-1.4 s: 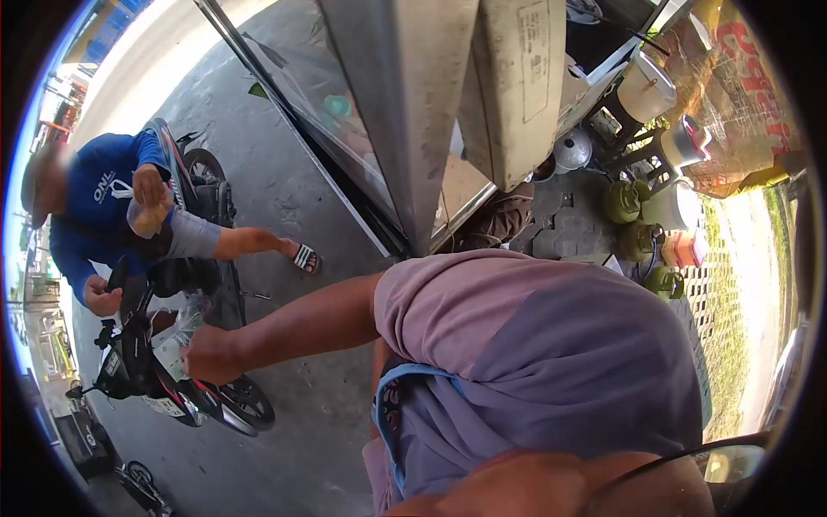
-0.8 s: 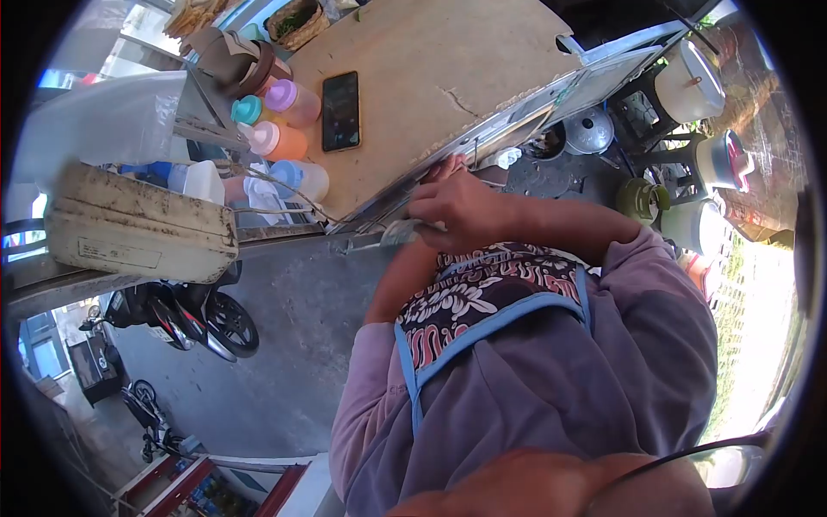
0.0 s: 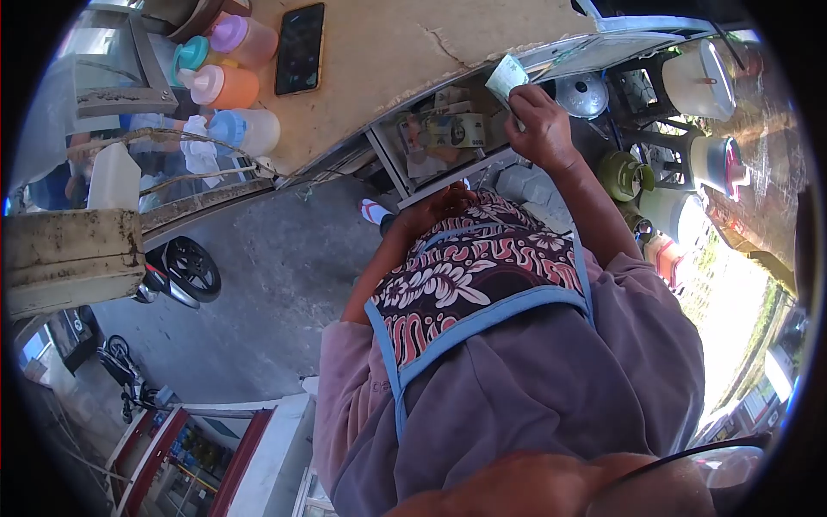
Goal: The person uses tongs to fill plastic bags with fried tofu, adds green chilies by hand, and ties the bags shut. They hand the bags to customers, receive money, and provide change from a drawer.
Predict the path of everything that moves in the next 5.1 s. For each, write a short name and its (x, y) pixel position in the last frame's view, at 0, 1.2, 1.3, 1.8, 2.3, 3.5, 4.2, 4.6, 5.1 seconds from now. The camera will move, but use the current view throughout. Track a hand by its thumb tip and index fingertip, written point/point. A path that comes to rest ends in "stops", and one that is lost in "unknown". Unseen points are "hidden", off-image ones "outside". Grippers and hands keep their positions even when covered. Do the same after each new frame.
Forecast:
cash drawer: (446, 137) (455, 137) (455, 138) (458, 139) (439, 148) (456, 120) hidden hidden hidden
purple banknote: hidden hidden hidden hidden (309, 254) (452, 116) hidden hidden hidden
left hand: (444, 183)/(462, 186) (448, 191)/(465, 193) (447, 190)/(466, 193) (450, 192)/(466, 195) (450, 189)/(472, 189) (404, 177)/(427, 184) (295, 239)/(302, 229) (246, 294)/(251, 287) (236, 305)/(242, 300)
right hand: (513, 117)/(509, 103) (444, 113)/(425, 109) (440, 126)/(417, 118) (423, 137)/(415, 133) (303, 208)/(290, 201) (478, 101)/(474, 90) (228, 308)/(218, 302) (139, 273)/(138, 266) (100, 191)/(102, 145)

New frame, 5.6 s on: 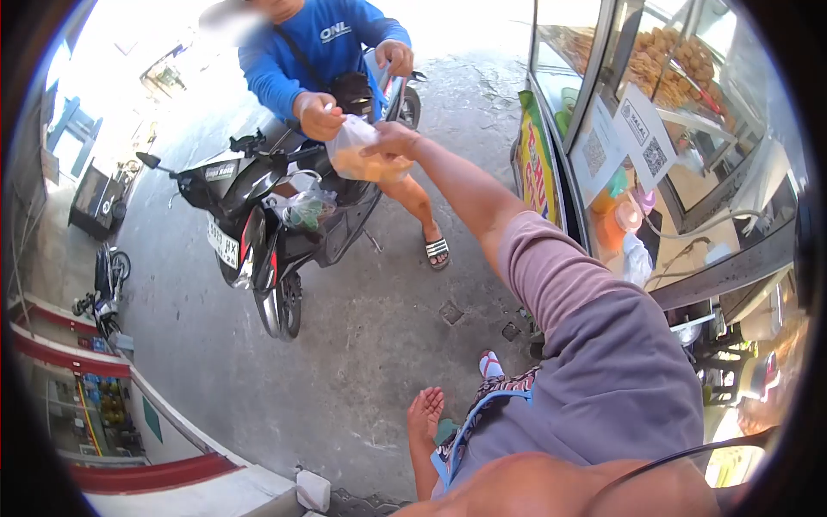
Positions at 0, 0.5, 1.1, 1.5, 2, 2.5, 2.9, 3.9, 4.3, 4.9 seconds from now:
clear plastic bag of fried tofu: (366, 153) (395, 222) (687, 378) (747, 327) (750, 240) (770, 206) (758, 180) (743, 177) stops
metal tongs with red handle: (701, 91) (701, 91) (701, 91) (701, 91) (701, 91) (697, 80) (695, 63) (670, 49) (676, 52) (637, 34)
left hand: (421, 393)/(430, 390) (383, 352)/(380, 339) (652, 375)/(645, 367) (724, 295)/(723, 295) (724, 227)/(723, 224) (748, 193)/(746, 186) (743, 190)/(732, 169) (731, 208)/(720, 179) stops
right hand: (360, 155)/(368, 142) (386, 211)/(387, 205) (671, 394)/(670, 388) (732, 316)/(733, 312) (739, 214)/(735, 211) (711, 102)/(708, 96) (706, 83)/(703, 74) (684, 60)/(677, 54) (691, 63)/(686, 60) (656, 38)/(653, 39)

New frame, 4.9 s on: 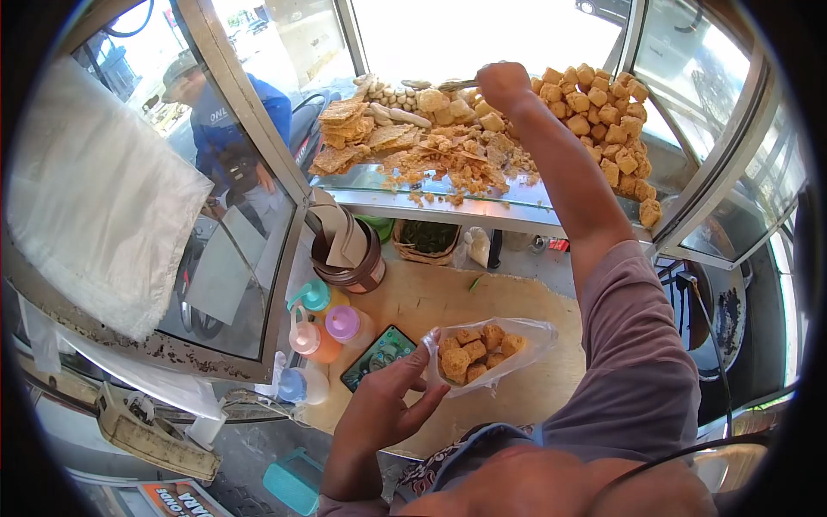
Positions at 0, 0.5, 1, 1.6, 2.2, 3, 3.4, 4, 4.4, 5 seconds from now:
clear plastic bag of fried tofu: (482, 353) (472, 360) (482, 355) (474, 350) (484, 352) (487, 351) (486, 350) (478, 345) (465, 341) (484, 346)
metal tongs with red handle: (452, 85) (535, 303) (516, 66) (479, 76) (571, 117) (548, 95) (567, 278) (503, 87) (511, 147) (515, 318)
pale fried tofu piece: hidden (453, 333) (454, 348) (451, 339) (461, 346) (464, 346) (461, 347) (456, 345) (443, 339) (447, 338)
pale fried tofu piece: hidden hidden hidden hidden hidden hidden (485, 302) (479, 336) (465, 330) (490, 338)
left hand: (443, 388)/(429, 338) (427, 383)/(420, 342) (434, 395)/(425, 347) (426, 391)/(417, 343) (434, 379)/(429, 333) (437, 379)/(430, 332) (434, 376)/(431, 329) (428, 391)/(429, 342) (417, 390)/(415, 334) (427, 378)/(424, 328)
right hand: (489, 83)/(490, 86) (619, 276)/(593, 263) (549, 80)/(545, 66) (508, 70)/(500, 68) (602, 135)/(596, 113) (588, 105)/(571, 84) (638, 258)/(623, 244) (517, 66)/(519, 70) (465, 74)/(468, 77) (578, 286)/(551, 285)

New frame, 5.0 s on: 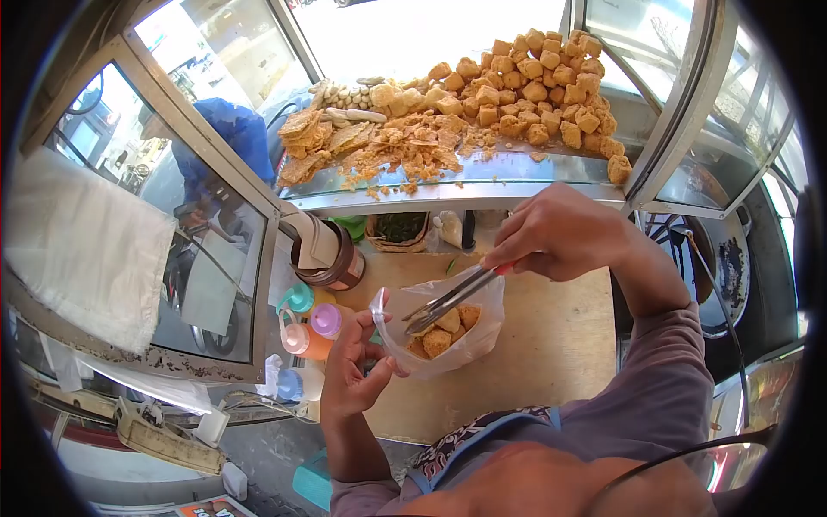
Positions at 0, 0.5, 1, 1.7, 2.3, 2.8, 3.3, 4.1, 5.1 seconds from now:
clear plastic bag of fried tofu: (442, 327) (432, 322) (429, 317) (431, 337) (450, 370) (449, 376) (456, 370) (457, 366) (436, 337)
metal tongs with red handle: (455, 297) (425, 65) (424, 76) (483, 312) (536, 338) (499, 345) (481, 350) (447, 338) (424, 65)
pale fried tofu piece: (447, 319) (430, 312) (426, 304) (421, 326) hidden hidden hidden hidden hidden
pale fried tofu piece: hidden hidden (411, 83) (417, 344) (482, 347) (445, 354) (454, 369) (463, 360) (453, 343)
left hand: (389, 362)/(382, 316) (384, 369)/(377, 322) (382, 362)/(378, 317) (391, 386)/(385, 333) (420, 437)/(422, 392) (411, 447)/(406, 393) (418, 445)/(407, 386) (422, 439)/(421, 380) (379, 418)/(376, 356)
right hand: (525, 257)/(492, 260) (451, 58)/(449, 59) (453, 75)/(450, 73) (558, 279)/(527, 276) (610, 330)/(587, 315) (582, 340)/(554, 327) (550, 352)/(524, 334) (489, 328)/(469, 315) (437, 49)/(439, 53)

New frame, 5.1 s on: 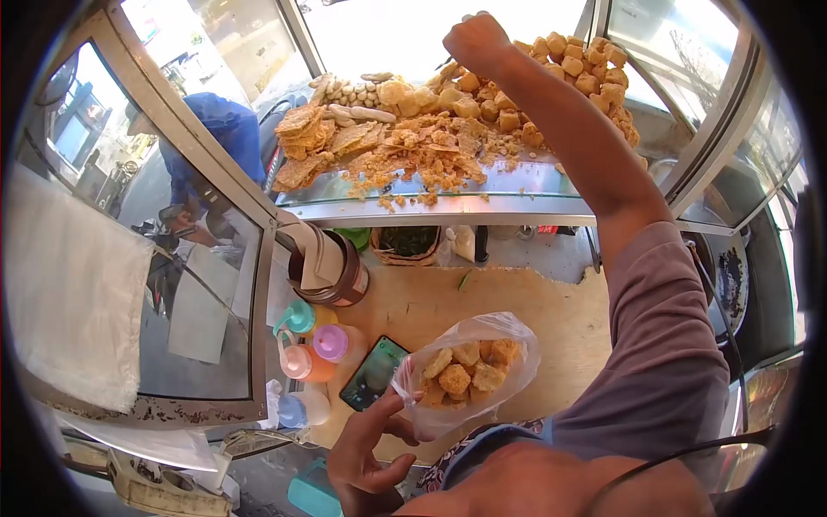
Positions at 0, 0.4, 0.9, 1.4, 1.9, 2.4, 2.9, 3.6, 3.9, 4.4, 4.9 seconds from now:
clear plastic bag of fried tofu: (468, 371) (460, 365) (461, 364) (470, 368) (482, 390) (471, 397) (441, 450) (427, 466) (425, 465) (418, 470) (410, 469)
metal tongs with red handle: (447, 62) (440, 67) (451, 61) (462, 55) (503, 350) (543, 126) (565, 144) stops
pale fried tofu piece: (487, 377) (474, 372) (474, 370) (478, 379) (483, 409) hidden hidden hidden hidden hidden hidden
pale fried tofu piece: hidden hidden hidden (433, 60) (452, 397) (454, 404) (417, 451) (406, 460) (406, 462) (400, 468) (406, 470)
bunch of green chilies: hidden hidden hidden hidden hidden hidden hidden hidden hidden (406, 329) (402, 464)
left hand: (406, 459)/(402, 395) (401, 450)/(388, 385) (401, 449)/(400, 384) (415, 444)/(412, 378) (440, 445)/(431, 381) (444, 419)/(417, 387) (394, 445)/(378, 418) (378, 463)/(364, 436) (378, 458)/(368, 432) (369, 455)/(361, 432) (353, 447)/(345, 435)
right hand: (462, 45)/(463, 50) (459, 53)/(462, 55) (447, 65)/(448, 66) (496, 53)/(487, 49) (574, 337)/(544, 337) (570, 147)/(563, 122) (493, 360)/(468, 374) (409, 229)/(403, 217) (412, 211)/(412, 202) (424, 330)/(408, 321) (468, 457)/(448, 453)

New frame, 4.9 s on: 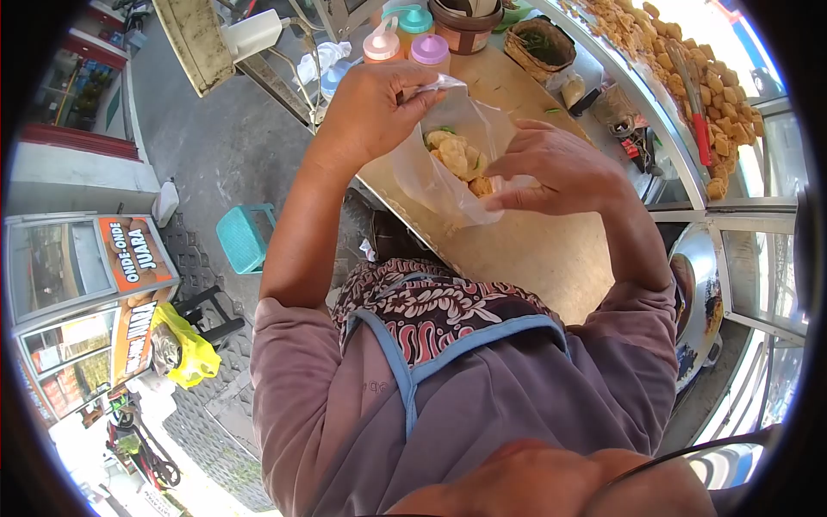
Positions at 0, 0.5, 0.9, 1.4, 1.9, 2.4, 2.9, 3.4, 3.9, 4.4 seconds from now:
cash drawer: hidden hidden hidden hidden hidden hidden (418, 237) (394, 266) (391, 263) (371, 256)
clear plastic bag of fried tofu: (455, 158) (531, 211) (531, 205) (514, 204) (523, 210) (347, 239) (253, 222) (286, 212) (274, 212) (217, 203)
left hand: (434, 88)/(437, 73) (546, 136)/(555, 145) (531, 173)/(529, 166) (534, 151)/(527, 156) (536, 168)/(528, 176) (290, 205)/(309, 206) (215, 200)/(225, 202) (237, 190)/(245, 193) (228, 194)/(238, 194) (210, 187)/(218, 185)
right hand: (512, 191)/(495, 175) (570, 166)/(563, 156) (536, 153)/(526, 144) (550, 189)/(547, 180) (550, 221)/(548, 215) (418, 279)/(413, 265) (425, 263)/(429, 257) (377, 309)/(381, 300) (391, 252)/(397, 243) (324, 288)/(337, 292)

